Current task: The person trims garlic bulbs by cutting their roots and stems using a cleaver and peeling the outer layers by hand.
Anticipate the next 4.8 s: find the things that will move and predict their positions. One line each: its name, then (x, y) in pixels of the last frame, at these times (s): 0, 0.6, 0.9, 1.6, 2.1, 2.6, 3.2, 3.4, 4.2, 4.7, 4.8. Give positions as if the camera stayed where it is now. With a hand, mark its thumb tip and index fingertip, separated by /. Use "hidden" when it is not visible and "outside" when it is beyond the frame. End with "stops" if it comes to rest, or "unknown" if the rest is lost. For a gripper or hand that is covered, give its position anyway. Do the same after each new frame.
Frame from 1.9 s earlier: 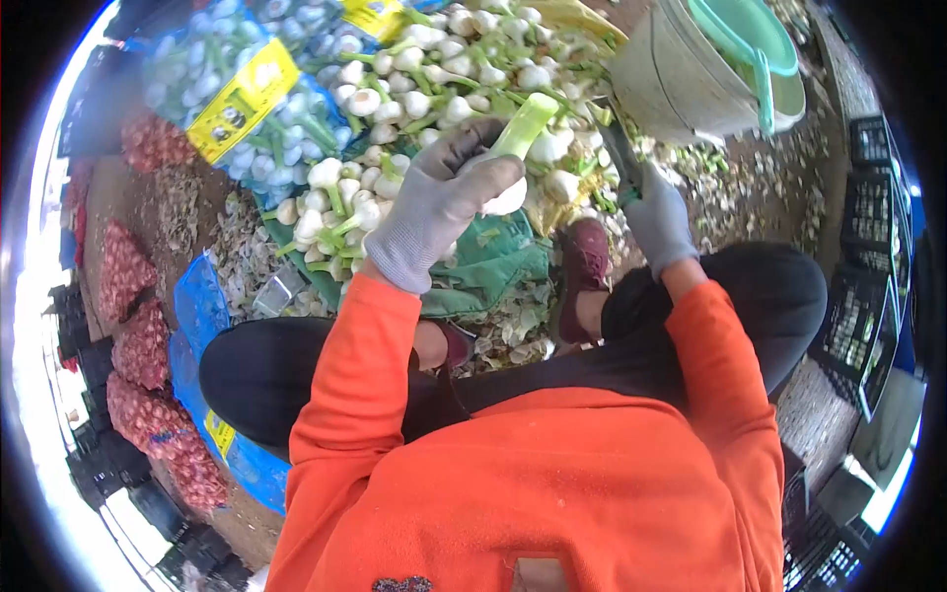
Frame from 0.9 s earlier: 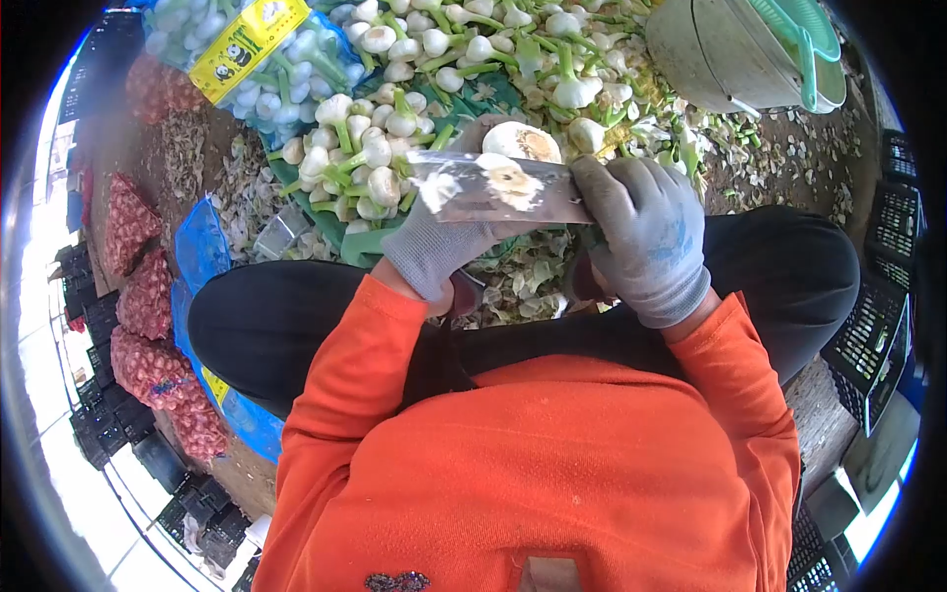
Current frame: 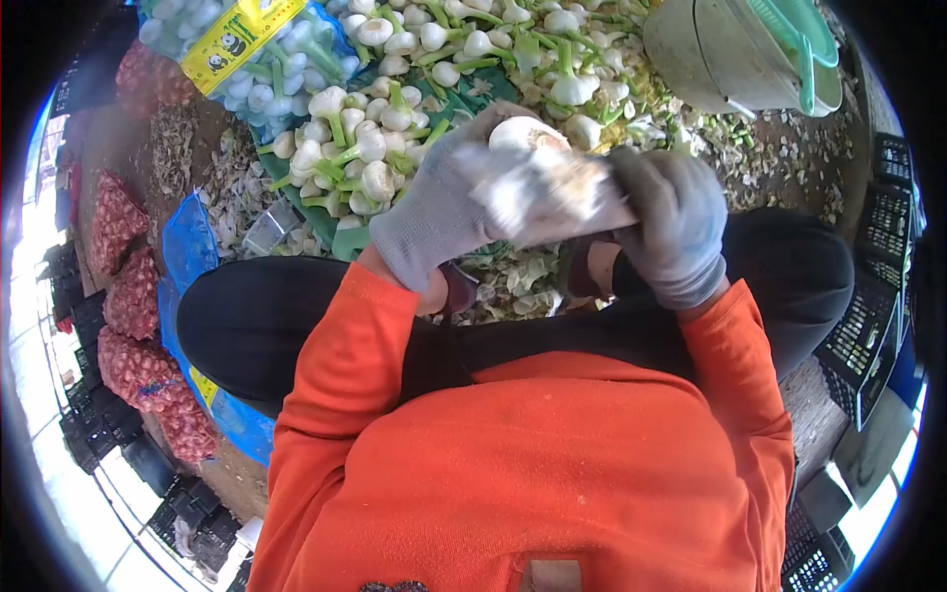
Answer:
cleaver with wooden handle: (565, 200) (680, 65) (705, 80) (675, 52) (632, 75) (675, 93) (606, 137) (613, 153) (534, 206) (563, 208) (572, 208)
garlic bulb with thick green stem: (527, 141) (559, 184) (384, 112) hidden hidden hidden hidden hidden hidden hidden hidden
garlic bulb with thin green stem: (445, 74) (445, 74) (445, 74) (489, 62) (515, 56) outside (604, 186) (590, 175) (546, 158) (564, 172) (568, 170)
left hand: (562, 217)/(544, 127) (583, 292)/(578, 141) (418, 110)/(395, 107) (472, 77)/(458, 54) (529, 75)/(516, 72) (586, 39)/(570, 19) (563, 231)/(578, 179) (560, 198)/(582, 156) (564, 224)/(553, 143) (572, 247)/(596, 185) (565, 262)/(605, 216)
right hand: (621, 190)/(616, 151) (690, 100)/(697, 87) (681, 112)/(683, 99) (654, 87)/(658, 87) (647, 114)/(655, 104) (673, 148)/(681, 134) (624, 199)/(626, 158) (629, 194)/(628, 158) (598, 217)/(594, 183) (624, 193)/(620, 163) (635, 175)/(633, 148)

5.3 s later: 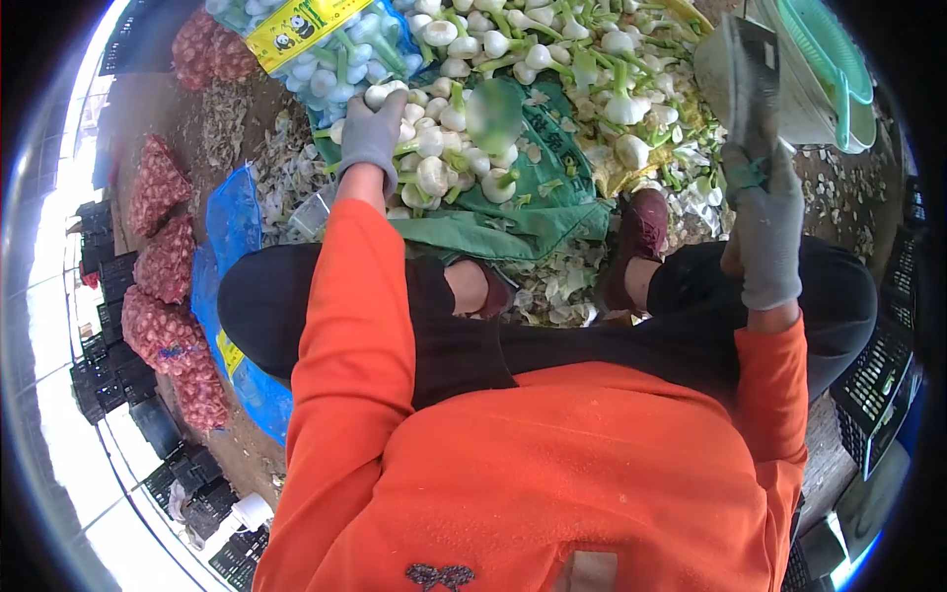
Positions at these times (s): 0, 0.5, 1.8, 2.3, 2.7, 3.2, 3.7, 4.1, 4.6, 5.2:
cleaver with wooden handle: (755, 115) (806, 118) hidden (907, 270) (860, 201) (827, 218) (792, 246) (768, 230) (779, 235) (740, 224)
large garlic bulb with brownish base: (632, 151) (632, 151) (632, 151) (632, 151) (655, 133) (654, 124) (656, 129) (676, 203) (680, 167) (630, 91)
left hand: (401, 95)/(367, 98) (383, 106)/(355, 100) (602, 221)/(593, 170) (628, 185)/(617, 160) (645, 173)/(640, 133) (654, 90)/(665, 114) (650, 77)/(682, 116) (710, 186)/(699, 184) (703, 160)/(692, 137) (604, 53)/(650, 77)
right hand: (733, 149)/(742, 126) (787, 144)/(783, 126) (914, 303)/(906, 293) (895, 290)/(884, 267) (850, 224)/(835, 219) (813, 241)/(801, 236) (771, 271)/(766, 257) (758, 269)/(773, 250) (767, 271)/(785, 249) (728, 267)/(731, 241)

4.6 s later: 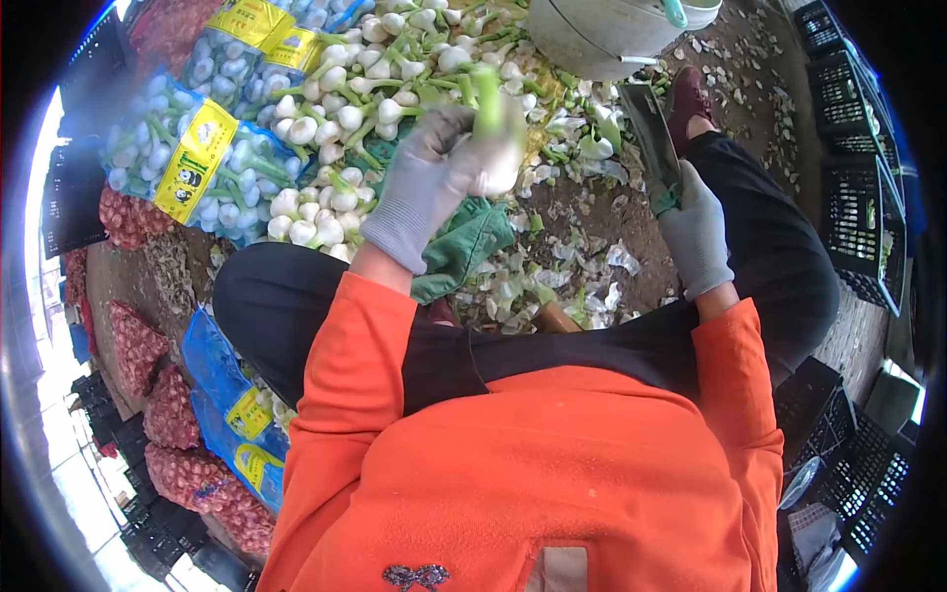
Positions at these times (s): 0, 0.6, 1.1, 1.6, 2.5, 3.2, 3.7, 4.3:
cleaver with wooden handle: (656, 151) (606, 165) (597, 163) (597, 164) (601, 162) (606, 163) (600, 161) (583, 160)
large garlic bulb with brownish base: (494, 157) (425, 117) (378, 125) (373, 122) (298, 109) (301, 86) (331, 88) (362, 101)
left hand: (502, 139)/(491, 123) (383, 102)/(430, 96) (347, 110)/(386, 107) (327, 120)/(370, 100) (262, 126)/(302, 93) (251, 100)/(303, 65) (279, 99)/(338, 64) (316, 97)/(354, 72)
right hand: (661, 192)/(670, 160) (612, 212)/(608, 186) (604, 211)/(600, 179) (604, 213)/(600, 178) (607, 215)/(604, 183) (607, 216)/(601, 180) (601, 218)/(597, 173) (586, 218)/(580, 175)

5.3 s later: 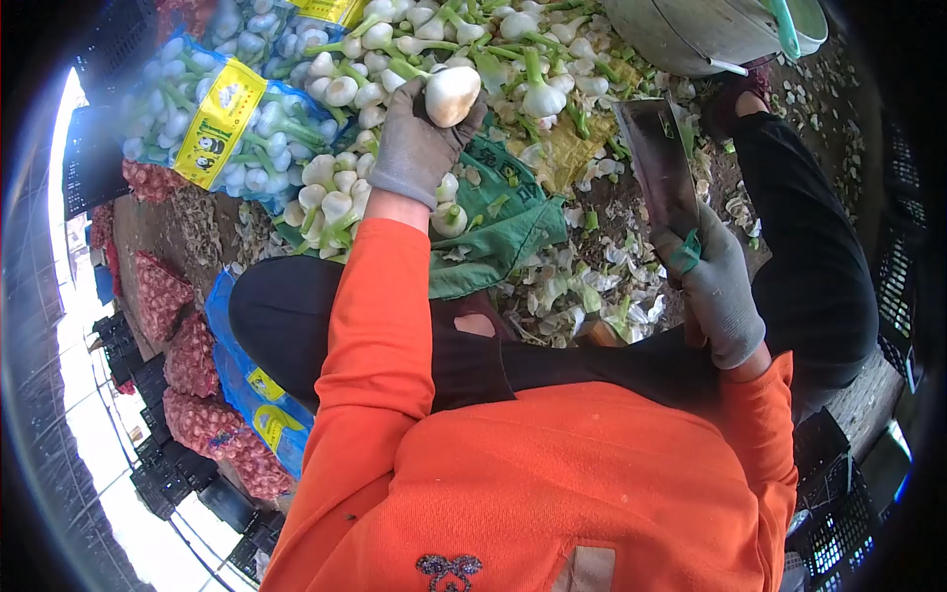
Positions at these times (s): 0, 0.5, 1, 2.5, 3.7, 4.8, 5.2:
cleaver with wooden handle: (664, 178) (654, 176) (665, 187) (716, 195) (684, 167) (702, 155) (617, 232)
large garlic bulb with brownish base: (451, 95) (478, 100) (384, 94) hidden hidden hidden hidden
large white garlic bulb with stem: (542, 99) (542, 99) (542, 99) (542, 99) (477, 97) (686, 226) (632, 196)
left hand: (416, 79)/(451, 70) (451, 82)/(468, 74) (333, 85)/(388, 62) (518, 206)/(500, 194) (443, 67)/(481, 65) (652, 255)/(643, 184) (641, 281)/(620, 177)
right hand: (661, 234)/(661, 195) (657, 236)/(655, 205) (664, 260)/(663, 206) (704, 256)/(706, 211) (678, 228)/(681, 189) (680, 239)/(701, 209) (676, 256)/(687, 234)

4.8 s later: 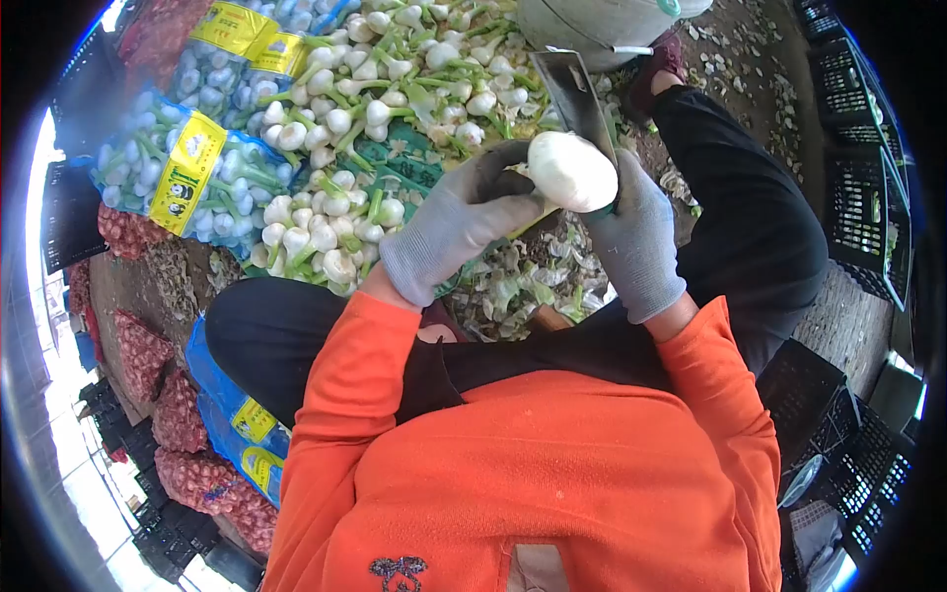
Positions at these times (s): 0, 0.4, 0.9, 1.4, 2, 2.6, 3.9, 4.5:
cleaver with wooden handle: (583, 115) (513, 194) (509, 282) (532, 285) (575, 176) (664, 109) (565, 152) (502, 239)
large white garlic bulb with stem: (571, 172) (508, 156) (491, 231) (496, 264) (498, 339) (390, 154) hidden hidden
garlic bulb with curved green stem: hidden hidden hidden hidden hidden hidden (489, 145) (519, 188)
left hand: (545, 204)/(535, 154) (536, 223)/(511, 151) (525, 263)/(522, 182) (516, 306)/(539, 209) (482, 381)/(566, 283) (416, 168)/(388, 141) (508, 186)/(510, 135) (541, 247)/(524, 165)
right hand: (581, 193)/(595, 162) (575, 205)/(574, 179) (564, 242)/(547, 213) (575, 240)/(565, 215) (633, 177)/(626, 148) (646, 157)/(646, 149) (607, 189)/(603, 163) (570, 235)/(561, 203)

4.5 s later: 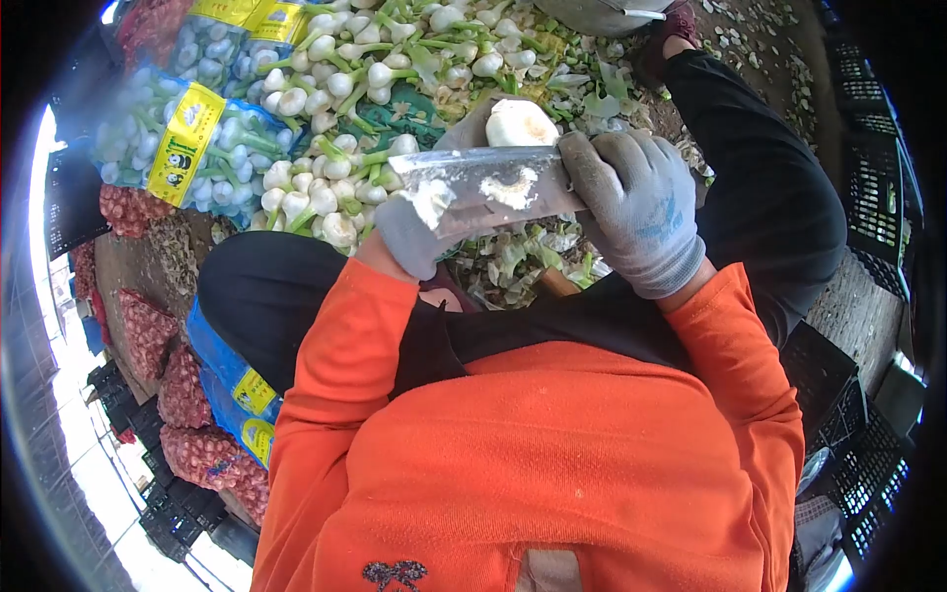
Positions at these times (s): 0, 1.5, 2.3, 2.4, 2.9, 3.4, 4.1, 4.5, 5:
cleaver with wooden handle: (503, 184) (551, 176) (636, 63) (611, 101) (637, 73) (604, 57) (520, 106) (505, 180) (544, 190)
garlic bulb with curved green stem: (521, 127) (533, 134) (529, 94) (524, 66) (402, 145) hidden hidden hidden hidden
garlic bulb with long green stem: (379, 75) (379, 75) (379, 75) (379, 75) (379, 75) (386, 72) (518, 71) (526, 117) (529, 138)
left hand: (546, 191)/(526, 105) (557, 225)/(552, 141) (575, 117)/(531, 68) (573, 77)/(529, 40) (415, 155)/(385, 142) (383, 57)/(387, 73) (540, 141)/(525, 63) (546, 174)/(536, 93) (555, 225)/(573, 145)
right hand: (578, 181)/(568, 144) (605, 152)/(598, 120) (610, 136)/(635, 101) (602, 149)/(616, 126) (617, 116)/(620, 104) (590, 97)/(592, 95) (580, 126)/(586, 103) (579, 174)/(574, 138) (600, 140)/(592, 112)

